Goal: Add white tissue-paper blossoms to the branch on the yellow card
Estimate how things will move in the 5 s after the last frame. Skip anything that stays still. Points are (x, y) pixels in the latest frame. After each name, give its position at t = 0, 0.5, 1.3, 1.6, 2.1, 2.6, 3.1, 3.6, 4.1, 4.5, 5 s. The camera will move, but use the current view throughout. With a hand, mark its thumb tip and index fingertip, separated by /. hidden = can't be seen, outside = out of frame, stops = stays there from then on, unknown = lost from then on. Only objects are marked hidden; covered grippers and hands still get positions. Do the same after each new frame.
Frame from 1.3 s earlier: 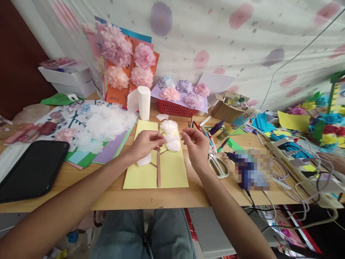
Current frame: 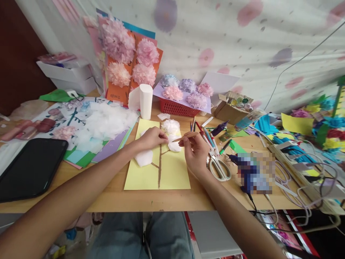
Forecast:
left hand: (170, 142)/(167, 144) (170, 142)/(168, 144) (169, 142)/(168, 143) (169, 142)/(168, 144) (169, 142)/(168, 144) (170, 148)/(167, 138) stops

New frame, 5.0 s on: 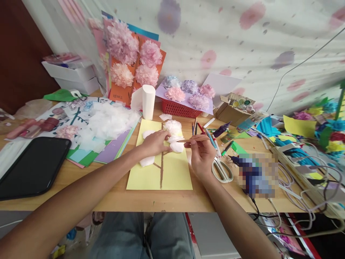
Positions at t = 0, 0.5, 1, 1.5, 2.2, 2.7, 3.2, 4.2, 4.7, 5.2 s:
brown wooden stick tool: (192, 140) (190, 140) (186, 141) (162, 171) stops
small white tissue piece: hidden hidden hidden hidden (119, 110) (169, 134) (168, 134) (168, 136) (169, 136) (168, 134)
left hand: (174, 150)/(170, 140) (174, 150)/(170, 140) (173, 150)/(170, 140) (138, 127)/(140, 124) (120, 110)/(122, 112) (175, 128)/(172, 135) (169, 134)/(167, 132) (165, 138)/(170, 140) (169, 138)/(167, 140) (168, 131)/(166, 132)
right hand: (191, 141)/(189, 143) (190, 141)/(188, 144) (186, 142)/(184, 145) (170, 170)/(164, 172) (174, 159)/(167, 157) (168, 132)/(169, 132) (171, 133)/(171, 133) stops

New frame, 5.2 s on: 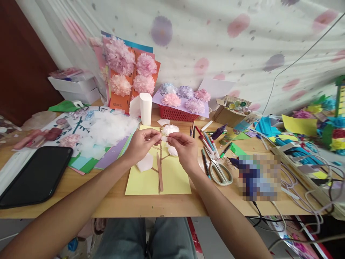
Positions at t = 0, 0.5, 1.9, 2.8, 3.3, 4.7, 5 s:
brown wooden stick tool: (160, 173) (160, 173) (160, 173) (160, 173) (160, 173) (181, 142) (179, 142)
small white tissue piece: (164, 138) (165, 141) (166, 141) (165, 143) (163, 137) (169, 144) (170, 144)
left hand: (165, 136)/(163, 137) (167, 139)/(163, 141) (168, 138)/(167, 143) (170, 141)/(167, 144) (164, 138)/(162, 140) (167, 145)/(167, 147) (166, 146)/(167, 148)
right hand: (168, 138)/(169, 136) (167, 139)/(168, 136) (169, 138)/(168, 137) (166, 139)/(166, 141) (173, 138)/(171, 138) (183, 144)/(182, 146) (181, 144)/(180, 146)

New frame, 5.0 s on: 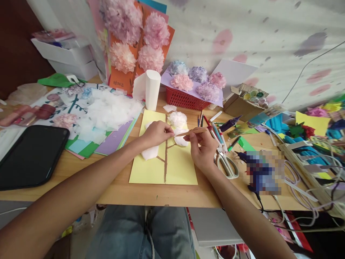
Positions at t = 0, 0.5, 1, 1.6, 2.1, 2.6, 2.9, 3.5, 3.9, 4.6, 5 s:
brown wooden stick tool: (191, 132) (191, 133) (190, 133) (190, 134) (189, 134) (189, 134) (187, 135) (195, 134) (188, 134) (161, 164) (161, 164)
left hand: (173, 135)/(172, 137) (172, 134)/(172, 137) (172, 134)/(173, 136) (173, 134)/(173, 136) (172, 134)/(173, 137) (173, 135)/(173, 137) (172, 135)/(172, 138) (172, 135)/(173, 137) (169, 131)/(172, 134) (133, 115)/(132, 115) (135, 112)/(133, 111)
right hand: (192, 134)/(190, 136) (191, 134)/(189, 137) (191, 135)/(188, 137) (191, 136)/(188, 138) (191, 135)/(187, 138) (190, 135)/(186, 138) (188, 137)/(184, 140) (195, 137)/(192, 138) (192, 138)/(188, 139) (168, 167)/(163, 168) (175, 151)/(169, 152)

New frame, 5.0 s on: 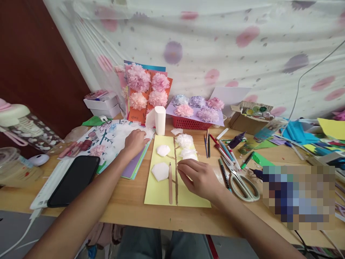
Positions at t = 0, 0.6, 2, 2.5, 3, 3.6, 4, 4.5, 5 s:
small white tissue piece: (149, 134) (148, 134) (177, 154) stops
left hand: (147, 138)/(146, 137) (143, 133)/(145, 136) (179, 152)/(176, 152) (177, 152)/(176, 150) (176, 150)/(176, 150) (179, 155)/(176, 151) stops
right hand: (181, 170)/(176, 172) (181, 157)/(177, 160) (180, 152)/(180, 152) (182, 155)/(179, 155) (181, 157)/(176, 157) (177, 156)/(179, 156) (179, 156)/(179, 154) (180, 157)/(178, 154) (183, 158)/(178, 155)

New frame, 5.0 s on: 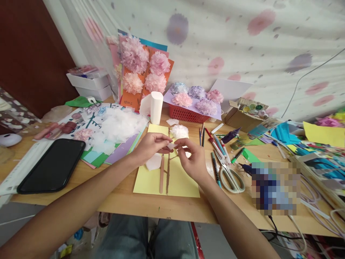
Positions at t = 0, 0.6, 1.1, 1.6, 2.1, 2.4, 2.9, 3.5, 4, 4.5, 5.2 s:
brown wooden stick tool: (162, 174) (162, 174) (162, 174) (162, 174) (162, 174) (162, 174) (162, 174) (162, 174) (169, 173) (188, 145) (188, 145)
small white tissue piece: (171, 145) (173, 145) (173, 145) (173, 145) (172, 149) (179, 143) (180, 137) (179, 144) stops
left hand: (174, 143)/(173, 143) (175, 146)/(173, 144) (176, 143)/(175, 142) (174, 141)/(174, 140) (177, 147)/(173, 141) (180, 143)/(178, 141) (182, 140)/(181, 141) (176, 146)/(178, 147) (175, 147)/(175, 149) stops
right hand: (178, 149)/(173, 146) (174, 147)/(174, 144) (176, 146)/(175, 144) (181, 148)/(174, 144) (172, 148)/(172, 150) (180, 140)/(181, 141) (193, 135)/(192, 137) (169, 189)/(169, 187) (165, 189)/(169, 190) (193, 144)/(193, 148) (191, 145)/(191, 150)

